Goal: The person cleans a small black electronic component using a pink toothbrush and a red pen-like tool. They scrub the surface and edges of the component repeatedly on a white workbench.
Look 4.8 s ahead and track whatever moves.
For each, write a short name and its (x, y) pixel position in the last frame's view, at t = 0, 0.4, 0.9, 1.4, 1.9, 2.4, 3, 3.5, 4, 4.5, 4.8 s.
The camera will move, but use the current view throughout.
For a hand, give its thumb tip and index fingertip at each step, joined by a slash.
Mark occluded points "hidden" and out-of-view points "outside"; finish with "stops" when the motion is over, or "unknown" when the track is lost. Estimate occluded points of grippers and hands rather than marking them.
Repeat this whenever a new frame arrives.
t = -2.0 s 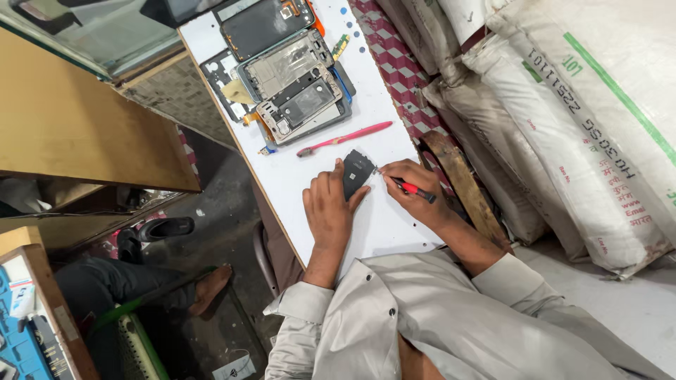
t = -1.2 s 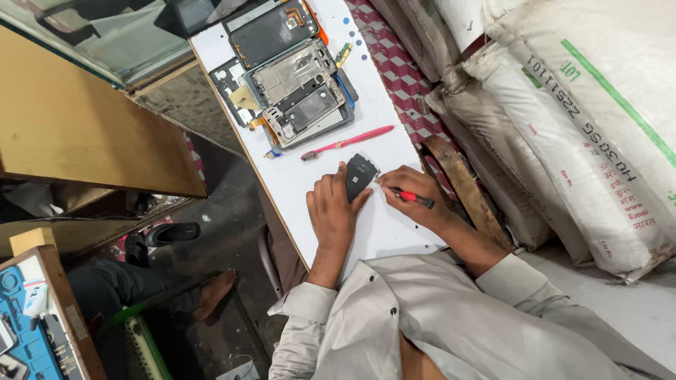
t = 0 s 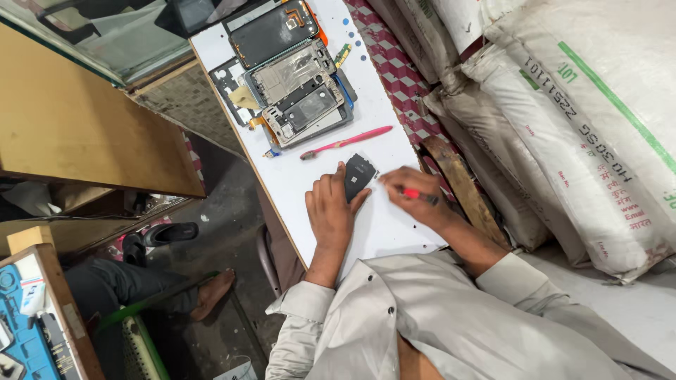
right hand: (387, 185)/(386, 182) (385, 188)/(383, 182) (383, 184)/(383, 178) (387, 183)/(386, 175) (388, 182)/(387, 177) (387, 185)/(386, 178) (395, 174)/(394, 167) (387, 186)/(386, 180) (390, 178)/(388, 173) stops

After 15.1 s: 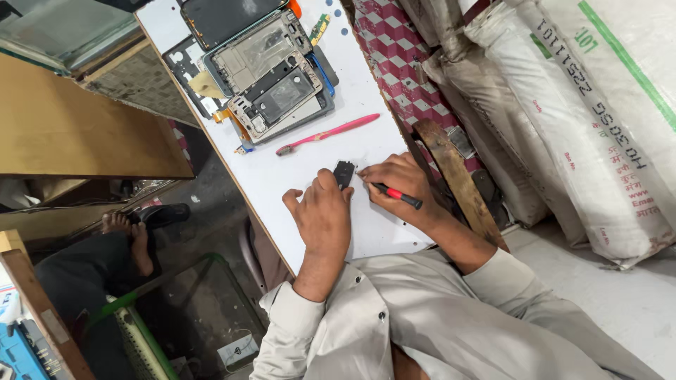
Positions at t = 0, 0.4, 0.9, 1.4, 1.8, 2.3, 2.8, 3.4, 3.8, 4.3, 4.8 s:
small flat black phone component: (342, 175) (343, 175) (344, 175) (345, 174) (351, 170) (328, 169) (328, 169) (345, 168) (362, 176) (352, 178) (353, 177)
red and black pen-like tool: (395, 194) (396, 193) (394, 194) (396, 192) (404, 189) (384, 184) (382, 184) (403, 189) (419, 197) (406, 193) (409, 195)
left hand: (350, 192)/(333, 188) (350, 192)/(333, 188) (350, 191)/(333, 187) (350, 190)/(333, 186) (353, 185)/(339, 177) (334, 189)/(315, 184) (335, 190)/(314, 185) (356, 185)/(332, 178) (372, 193)/(350, 186) (362, 196)/(339, 189) (363, 195)/(340, 188)
right hand: (369, 184)/(369, 180) (369, 187)/(370, 183) (369, 187)/(369, 181) (369, 183)/(371, 180) (376, 180)/(375, 173) (356, 179)/(350, 166) (356, 184)/(350, 172) (376, 177)/(373, 174) (393, 185)/(391, 182) (382, 182)/(380, 178) (382, 184)/(380, 180)

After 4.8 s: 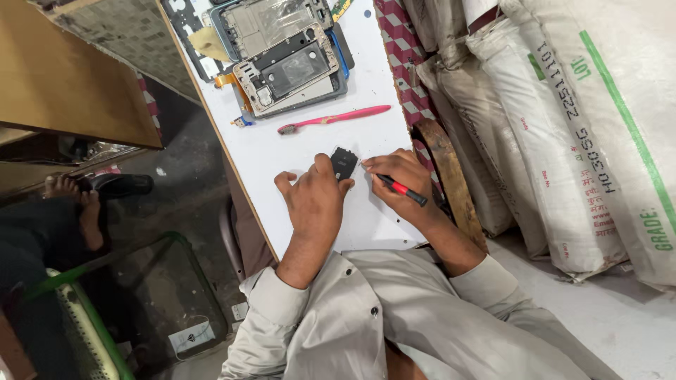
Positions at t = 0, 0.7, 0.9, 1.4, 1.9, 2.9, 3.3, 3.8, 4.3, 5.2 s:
small flat black phone component: (342, 164) (343, 163) (344, 163) (344, 163) (344, 164) (348, 166) (352, 168) (347, 172) (350, 170) (355, 171)
left hand: (351, 183)/(328, 173) (352, 184)/(328, 173) (352, 184)/(328, 173) (352, 183)/(328, 173) (352, 183)/(328, 173) (354, 184)/(337, 176) (351, 189)/(342, 169) (347, 191)/(337, 184) (348, 188)/(339, 182) (353, 191)/(345, 186)

